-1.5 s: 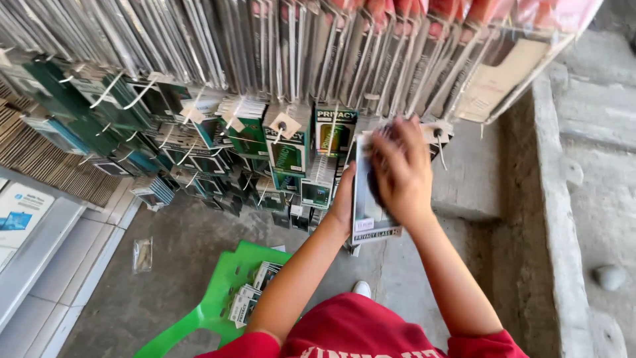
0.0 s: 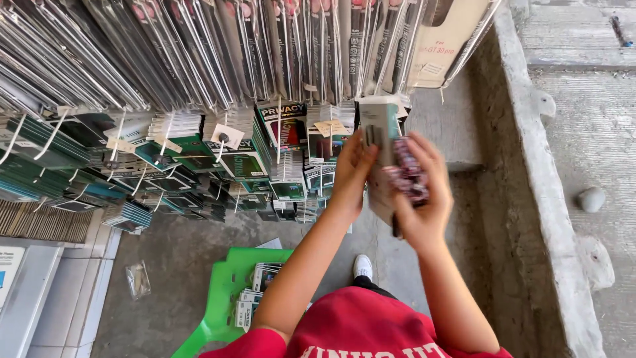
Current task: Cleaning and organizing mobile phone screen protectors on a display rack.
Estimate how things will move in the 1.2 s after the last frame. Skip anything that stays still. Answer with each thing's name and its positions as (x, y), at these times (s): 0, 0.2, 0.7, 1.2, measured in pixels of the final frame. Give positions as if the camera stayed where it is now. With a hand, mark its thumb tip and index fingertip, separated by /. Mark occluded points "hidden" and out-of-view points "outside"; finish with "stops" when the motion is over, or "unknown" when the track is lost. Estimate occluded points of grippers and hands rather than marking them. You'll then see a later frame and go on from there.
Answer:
white privacy screen protector packs: (383, 159) (406, 158) (413, 161) (388, 111)
red and white checkered cloth: (407, 174) (436, 175) (449, 114) (390, 138)
left hand: (374, 145)/(370, 121) (380, 152)/(399, 154) (397, 146)/(428, 154) (359, 105)/(407, 103)
right hand: (387, 176)/(407, 139) (423, 173)/(440, 143) (451, 124)/(459, 83) (374, 150)/(397, 106)

